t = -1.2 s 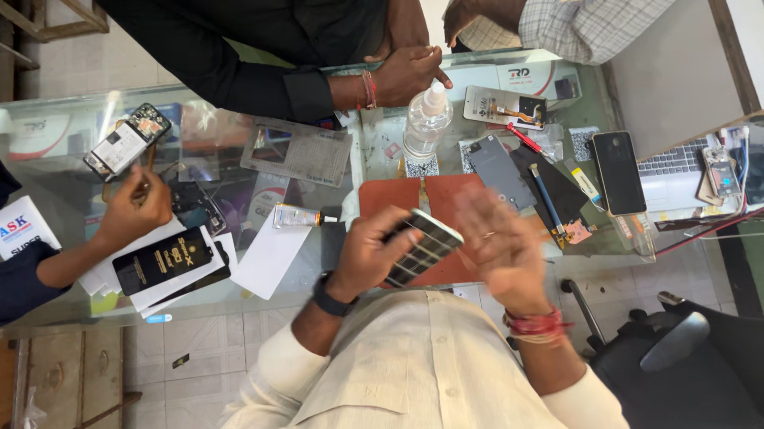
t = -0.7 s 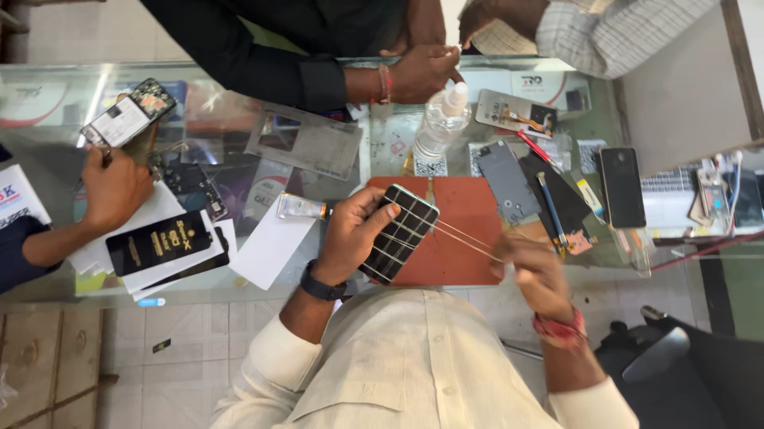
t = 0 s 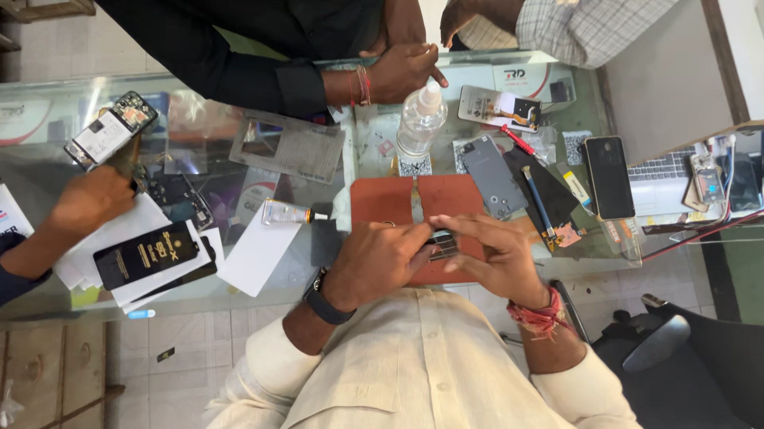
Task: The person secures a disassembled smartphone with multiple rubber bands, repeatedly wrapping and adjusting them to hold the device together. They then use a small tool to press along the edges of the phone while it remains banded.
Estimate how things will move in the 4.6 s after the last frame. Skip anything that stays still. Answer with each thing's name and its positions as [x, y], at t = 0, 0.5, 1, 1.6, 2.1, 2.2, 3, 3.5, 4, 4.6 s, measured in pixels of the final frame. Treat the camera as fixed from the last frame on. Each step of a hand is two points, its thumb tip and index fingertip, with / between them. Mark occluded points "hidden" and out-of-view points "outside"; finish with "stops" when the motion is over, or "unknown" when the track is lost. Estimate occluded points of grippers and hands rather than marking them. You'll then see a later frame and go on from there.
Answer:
disassembled smartphone wrapped in rubber bands: [434, 244] [439, 265] [386, 226] [402, 230] [389, 229] stops
small red-handled tool: [518, 139] [518, 139] [518, 139] [518, 139] [530, 139] [524, 138] [461, 211] [457, 210] [455, 212] [462, 211]
left hand: [432, 252]/[424, 238] [435, 277]/[423, 264] [366, 246]/[344, 216] [346, 296]/[350, 283] [358, 285]/[354, 287] [350, 289]/[345, 290] [363, 292]/[354, 291] [364, 289]/[351, 287] stops
right hand: [443, 263]/[443, 219] [450, 270]/[444, 260] [424, 244]/[423, 244] [441, 274]/[437, 262] [534, 146]/[537, 144] [526, 142]/[531, 142] [455, 217]/[460, 209] [456, 215]/[483, 194] [456, 216]/[480, 196] [463, 214]/[488, 195]

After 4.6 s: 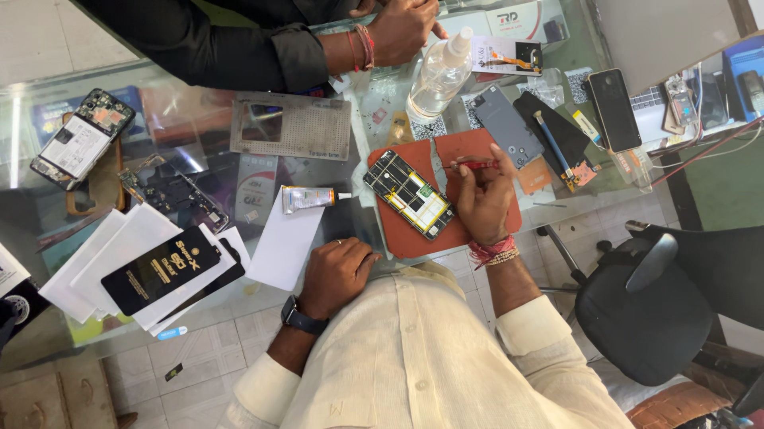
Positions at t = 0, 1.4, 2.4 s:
small red-handled tool: [475, 164] [490, 196] [477, 196]
left hand: [378, 257]/[367, 258] [393, 252]/[388, 243] [401, 253]/[390, 229]
right hand: [465, 169]/[490, 145] [477, 200]/[510, 172] [459, 200]/[488, 168]

